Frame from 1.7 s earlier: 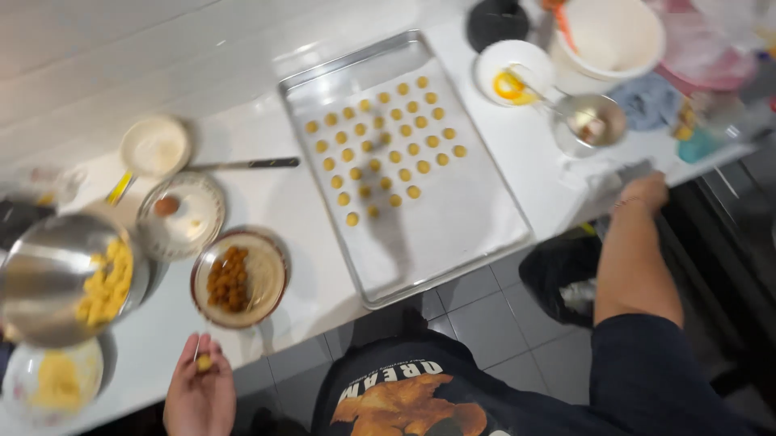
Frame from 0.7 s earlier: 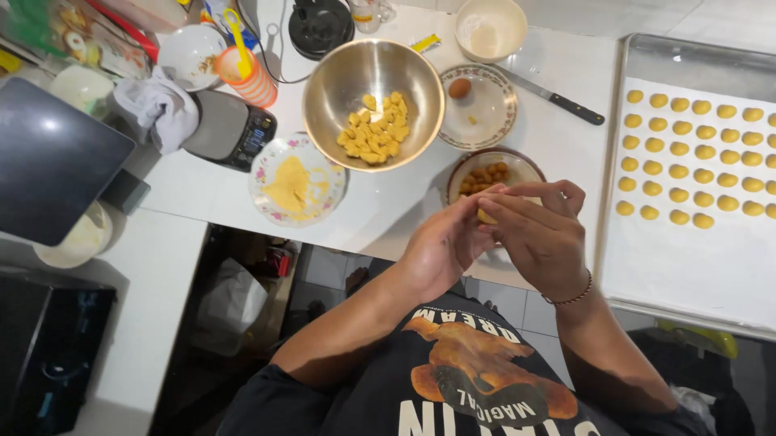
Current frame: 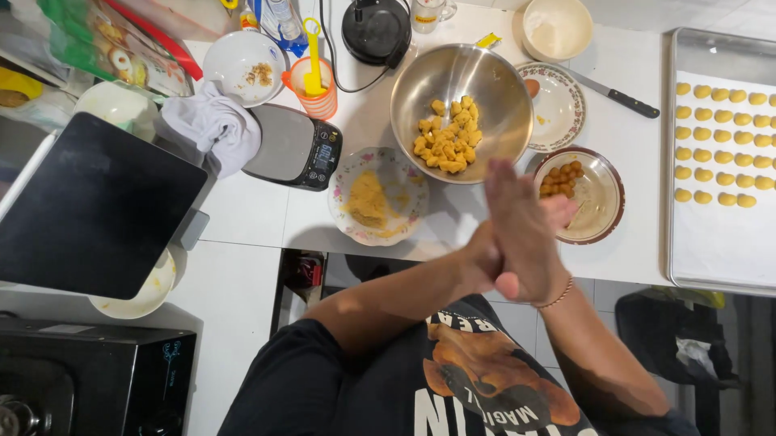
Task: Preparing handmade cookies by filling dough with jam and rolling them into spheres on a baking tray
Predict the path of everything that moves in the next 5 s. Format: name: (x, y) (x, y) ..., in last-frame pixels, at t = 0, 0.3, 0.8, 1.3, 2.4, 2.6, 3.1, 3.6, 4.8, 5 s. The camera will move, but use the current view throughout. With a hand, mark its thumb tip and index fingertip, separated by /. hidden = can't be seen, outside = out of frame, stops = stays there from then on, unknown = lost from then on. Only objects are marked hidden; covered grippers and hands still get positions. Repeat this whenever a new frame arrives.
yellow cookie dough piece: (592, 225) (561, 220) (507, 212) (508, 216) (568, 219) (571, 216) (557, 234) (556, 235) (541, 226) (540, 225)
tiny yellow dough scrap: hidden hidden hidden hidden (600, 196) (590, 193) (583, 213) (576, 218) (562, 211) (561, 209)
left hand: (521, 268)/(564, 203) (507, 177)/(572, 187) (526, 157)/(564, 139) (532, 172)/(558, 150) (562, 157)/(612, 147) (556, 157)/(613, 145) (561, 174)/(613, 163) (554, 178)/(607, 169) (527, 169)/(592, 158) (525, 167)/(591, 156)
right hand: (472, 300)/(475, 188) (492, 289)/(487, 176) (520, 237)/(528, 221) (512, 227)/(510, 226) (581, 230)/(580, 212) (631, 226)/(644, 190) (564, 226)/(564, 199) (553, 229)/(565, 201) (536, 233)/(547, 206) (540, 224)/(549, 197)

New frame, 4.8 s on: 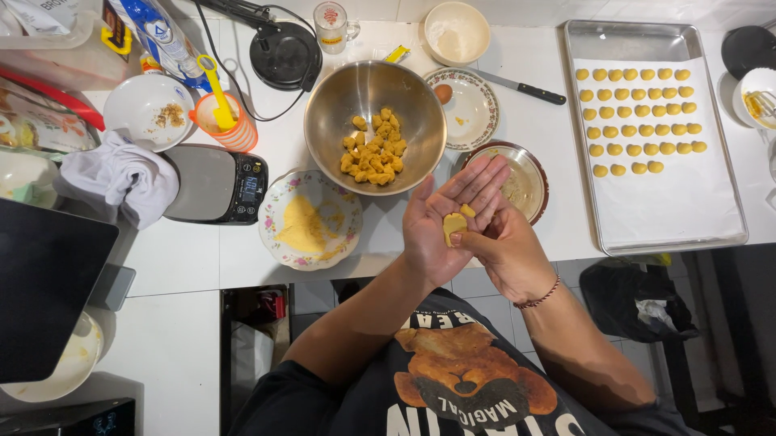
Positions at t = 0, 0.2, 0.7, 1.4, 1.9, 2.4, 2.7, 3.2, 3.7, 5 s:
yellow cookie dough piece: (455, 228) (452, 227) (368, 233) (361, 249) (346, 250) (349, 258) (353, 260) (354, 263) (359, 263) (477, 195)
tiny yellow dough scrap: (468, 211) (466, 209) (377, 208) (368, 217) (352, 219) (353, 225) (356, 228) (357, 231) (362, 233) (492, 169)
wooden toothpick: hidden hidden (510, 206) (519, 190) (514, 211) hidden hidden hidden hidden (517, 189)
brown jam ball: hidden hidden hidden hidden hidden hidden hidden hidden (497, 217) (476, 190)
left hand: (427, 176)/(486, 156) (425, 174)/(484, 155) (325, 192)/(376, 164) (311, 214)/(365, 177) (301, 215)/(348, 179) (303, 225)/(346, 186) (308, 229)/(349, 189) (308, 232)/(348, 191) (314, 233)/(355, 193) (453, 138)/(510, 120)
right hand: (453, 234)/(460, 206) (454, 225)/(459, 198) (514, 213)/(517, 214) (525, 203)/(524, 210) (533, 224)/(529, 220) (526, 211)/(524, 213) (525, 208)/(522, 213) (516, 210)/(513, 212) (510, 210)/(501, 208) (551, 205)/(534, 191)

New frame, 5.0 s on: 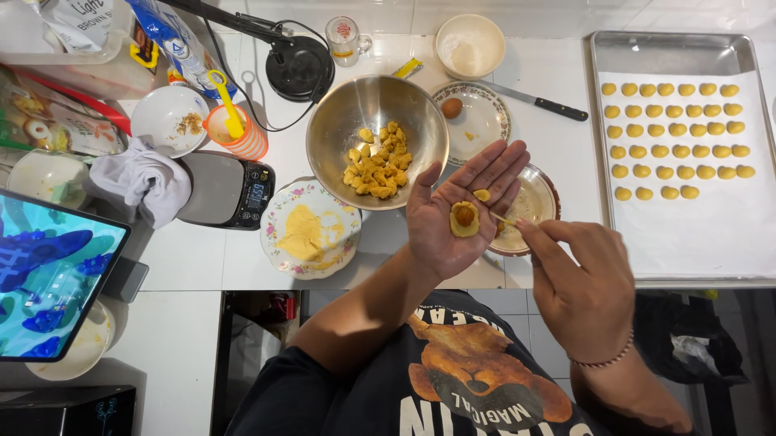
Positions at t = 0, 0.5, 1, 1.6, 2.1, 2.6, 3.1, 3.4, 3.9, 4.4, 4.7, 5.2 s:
yellow cookie dough piece: (464, 220) (476, 217) (499, 236) (464, 247) (430, 257) (430, 259) (431, 258) (432, 258) (434, 260) (423, 257) (437, 243) (440, 243)
tiny yellow dough scrap: (481, 195) (494, 189) (519, 208) (508, 228) (452, 243) (419, 261) hidden hidden hidden hidden hidden hidden
wooden toothpick: (502, 219) (544, 200) hidden hidden hidden hidden hidden hidden hidden (522, 225) stops
brown jam ball: (463, 216) (476, 213) (501, 232) (466, 243) (432, 253) (430, 255) (440, 250) (439, 250) (434, 258) (422, 257) (436, 243) (439, 243)
left hand: (441, 161)/(503, 144) (439, 165)/(509, 138) (460, 184)/(525, 164) (425, 197)/(489, 172) (393, 201)/(458, 181) (394, 202)/(461, 184) (399, 201)/(464, 178) (408, 201)/(467, 176) (396, 210)/(434, 167) (360, 220)/(380, 202) (392, 213)/(421, 212) (440, 249)/(430, 233)
right hand: (538, 238)/(518, 223) (554, 210)/(553, 203) (523, 207)/(519, 198) (502, 231)/(502, 211) (446, 246)/(447, 235) (427, 257)/(420, 260) (439, 316)/(432, 255) (442, 334)/(432, 269) (442, 261)/(443, 229) (419, 267)/(426, 248) (440, 245)/(436, 231) (439, 246)/(441, 234)

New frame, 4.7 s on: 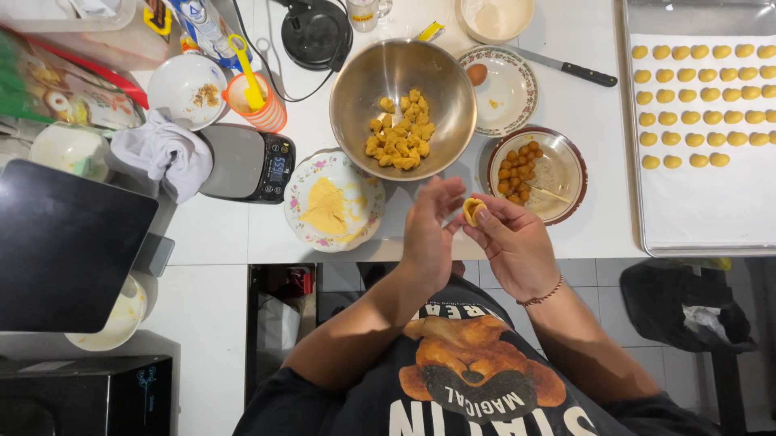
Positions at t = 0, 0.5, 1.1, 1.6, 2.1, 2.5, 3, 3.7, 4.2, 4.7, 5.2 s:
yellow cookie dough piece: (474, 211) (477, 211) (479, 210) (488, 215) (488, 214) (489, 216) (480, 216) (496, 203) (499, 212) (485, 215) (478, 231)
left hand: (429, 180)/(456, 180) (479, 216)/(467, 200) (476, 208)/(469, 191) (487, 213)/(482, 198) (485, 213)/(482, 197) (490, 214)/(485, 196) (475, 208)/(474, 197) (480, 212)/(471, 181) (494, 222)/(488, 198) (476, 226)/(469, 190) (468, 234)/(468, 204)
right hand: (478, 212)/(473, 198) (477, 214)/(477, 202) (496, 212)/(492, 198) (494, 217)/(490, 206) (491, 210)/(491, 200) (488, 210)/(487, 199) (482, 220)/(480, 204) (507, 207)/(507, 198) (500, 221)/(508, 200) (493, 221)/(497, 202) (468, 246)/(488, 220)

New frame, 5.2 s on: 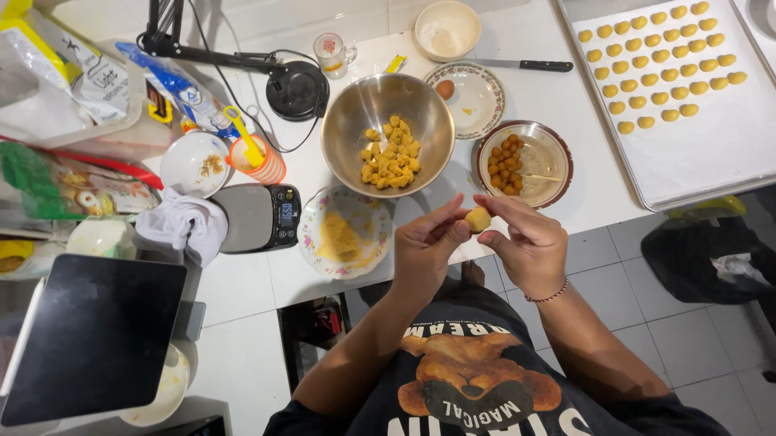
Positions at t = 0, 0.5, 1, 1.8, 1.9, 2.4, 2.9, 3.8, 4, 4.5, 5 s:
yellow cookie dough piece: (478, 219) (593, 198) hidden hidden hidden hidden hidden (698, 291) (687, 288) (690, 288) (718, 299)
left hand: (469, 224)/(463, 198) (562, 184)/(571, 166) (667, 131)/(699, 127) (684, 155)/(726, 149) (668, 146)/(713, 139) (696, 192)/(723, 164) (655, 221)/(699, 202) (666, 236)/(720, 228) (652, 233)/(708, 225) (686, 234)/(735, 220) (743, 274)/(744, 225)
right hand: (472, 236)/(484, 207) (584, 207)/(594, 186) (732, 213)/(689, 130) outside/(751, 137) outside/(730, 163) (742, 279)/(696, 186) (693, 319)/(671, 227) (723, 320)/(708, 272) (728, 360)/(702, 280) (740, 323)/(768, 292) (718, 303)/(736, 297)

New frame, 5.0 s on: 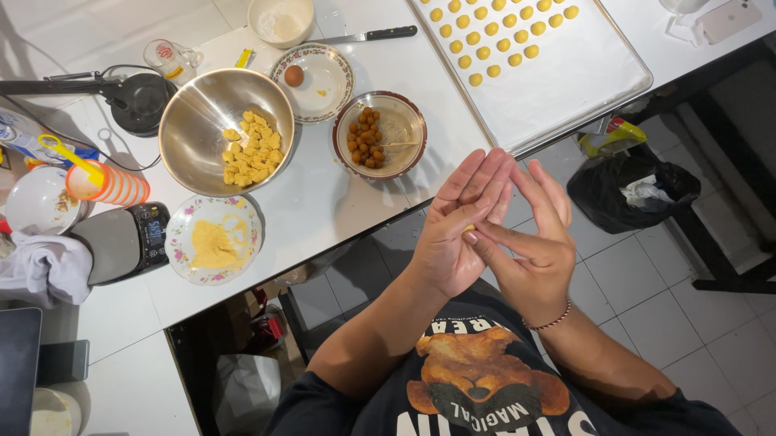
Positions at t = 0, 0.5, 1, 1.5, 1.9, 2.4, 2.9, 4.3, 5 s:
yellow cookie dough piece: (469, 228) (464, 224) (461, 231) (458, 235) (457, 234) (452, 235) (455, 239) hidden hidden
left hand: (485, 199)/(481, 153) (470, 185)/(473, 150) (464, 194)/(492, 164) (462, 191)/(494, 166) (458, 190)/(490, 167) (425, 191)/(474, 177) (416, 198)/(474, 179) (604, 52)/(654, 36) (667, 42)/(693, 33)
right hand: (468, 231)/(477, 222) (466, 276)/(469, 234) (476, 232)/(468, 233) (472, 232)/(470, 232) (471, 241)/(464, 231) (461, 248)/(452, 245) (488, 322)/(469, 254) (678, 123)/(630, 63) (705, 114)/(670, 40)

